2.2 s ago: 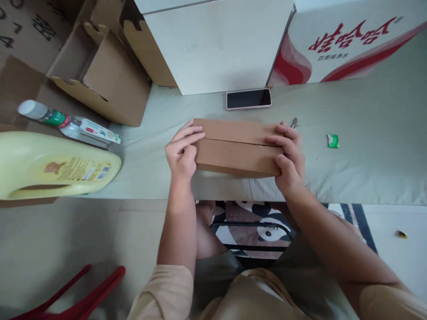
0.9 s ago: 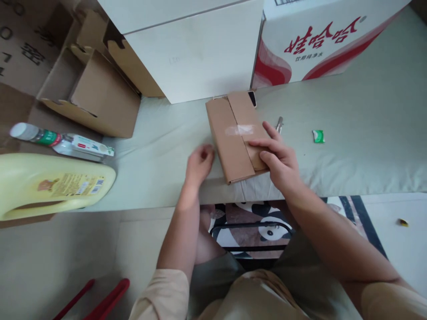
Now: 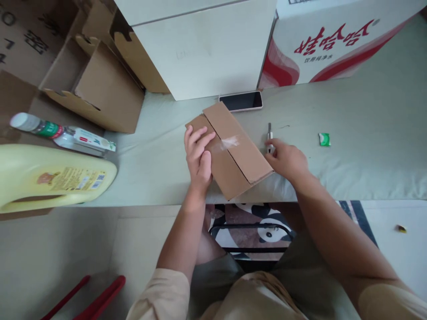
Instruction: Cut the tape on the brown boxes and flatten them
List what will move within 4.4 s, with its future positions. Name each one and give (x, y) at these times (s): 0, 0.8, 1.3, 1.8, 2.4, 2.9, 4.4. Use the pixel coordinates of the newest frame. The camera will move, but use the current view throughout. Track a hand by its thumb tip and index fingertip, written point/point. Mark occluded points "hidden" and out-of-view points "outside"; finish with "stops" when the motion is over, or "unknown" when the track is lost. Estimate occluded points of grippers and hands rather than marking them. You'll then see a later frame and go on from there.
white utility knife: (270, 140) (306, 119) (291, 132) (251, 164) (240, 162) (242, 169) (243, 166)
right hand: (270, 155)/(266, 146) (305, 139)/(296, 126) (307, 152)/(313, 159) (266, 191)/(262, 208) (248, 194)/(239, 201) (235, 192)/(242, 190) (245, 199)/(246, 205)

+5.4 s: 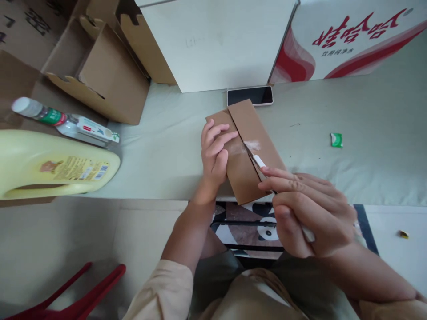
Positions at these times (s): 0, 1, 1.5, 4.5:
brown cardboard box with short tape strip: (247, 149) (243, 148) (239, 130) (244, 111)
white utility knife: (265, 169) (350, 119) (292, 138) (292, 138)
left hand: (225, 149)/(236, 135) (213, 148)/(224, 131) (193, 134)/(200, 124) (197, 134)/(197, 122)
right hand: (273, 206)/(271, 215) (311, 143)/(302, 143) (261, 166)/(261, 145) (326, 127)/(289, 129)

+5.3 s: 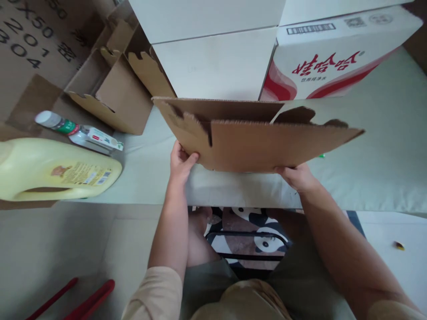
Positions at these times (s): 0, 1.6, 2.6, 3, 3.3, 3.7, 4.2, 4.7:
brown cardboard box with short tape strip: (254, 138) outside hidden hidden hidden hidden hidden hidden
brown cardboard box with long tape strip: (120, 93) (120, 93) (120, 93) (140, 112) (225, 160) (244, 145) (247, 150) (229, 125)
left hand: (195, 154)/(190, 138) (212, 148)/(209, 151) (186, 156)/(185, 158) (158, 145)/(159, 149) (156, 155)/(161, 139) (197, 144)/(214, 147) (210, 146)/(214, 135) (177, 137)/(184, 132)
right hand: (271, 168)/(275, 154) outside (144, 125)/(143, 121) (179, 117)/(178, 123) (268, 165)/(269, 173) (279, 151)/(296, 128) (285, 156)/(276, 156) (269, 156)/(260, 137)

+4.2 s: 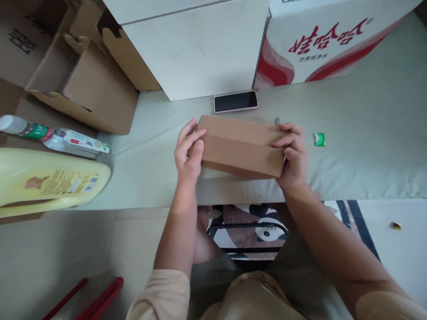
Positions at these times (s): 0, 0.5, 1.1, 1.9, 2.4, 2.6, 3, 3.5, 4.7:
brown cardboard box with long tape strip: (240, 147) (217, 119) (224, 114) (231, 149) (234, 149) (237, 147) (236, 145) (234, 142) (233, 145)
white utility knife: (278, 124) (278, 124) (278, 124) (278, 124) (282, 138) (310, 129) (289, 178) (262, 178) (329, 158)
left hand: (200, 144)/(204, 131) (164, 136)/(171, 129) (193, 135)/(205, 137) (214, 156)/(219, 134) (216, 154)/(221, 139) (219, 152)/(224, 139) (223, 149)/(227, 136) (225, 150)/(229, 137) (211, 153)/(217, 138)
right hand: (283, 149)/(273, 150) (265, 150)/(255, 129) (249, 162)/(240, 139) (264, 150)/(249, 148) (275, 150)/(276, 134) (303, 134)/(294, 118) (271, 165)/(264, 163) (250, 170)/(243, 173) (312, 154)/(302, 161)

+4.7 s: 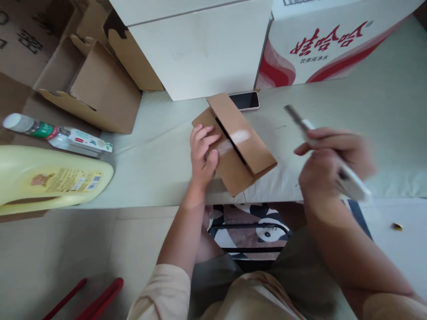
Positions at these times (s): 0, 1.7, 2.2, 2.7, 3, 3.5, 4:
brown cardboard box with long tape strip: (235, 145) (235, 148) (222, 147) (235, 168) (231, 134) (363, 119) outside
white utility knife: (330, 156) (292, 127) stops
right hand: (314, 151)/(304, 159) (291, 147)/(279, 152) (299, 136)/(292, 143) (270, 151)/(270, 157) (304, 138)/(279, 147) (378, 173)/(390, 170) outside

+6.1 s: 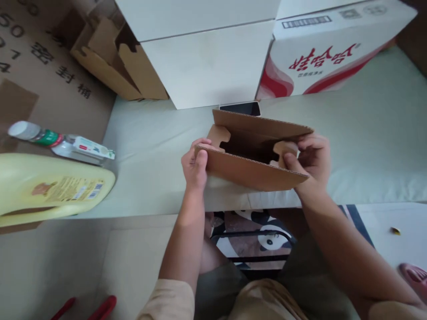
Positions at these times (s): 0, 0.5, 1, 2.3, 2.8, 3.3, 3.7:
brown cardboard box with wide tape patch: (257, 151) (256, 158) (255, 157) (231, 128) (246, 141) (237, 150) (235, 150)
white utility knife: (299, 136) (299, 136) (299, 136) (299, 136) (299, 136) (299, 136) (286, 145)
left hand: (202, 147)/(214, 155) (222, 145)/(225, 144) (213, 147)/(226, 142) (179, 142)/(189, 145) (221, 153)/(222, 149) (219, 161)/(230, 145) (217, 161)/(227, 147)
right hand: (285, 155)/(297, 145) (298, 163)/(286, 158) (303, 165)/(302, 135) (263, 178)/(248, 151) (276, 168)/(262, 156) (272, 152)/(262, 146) (273, 160)/(275, 157)

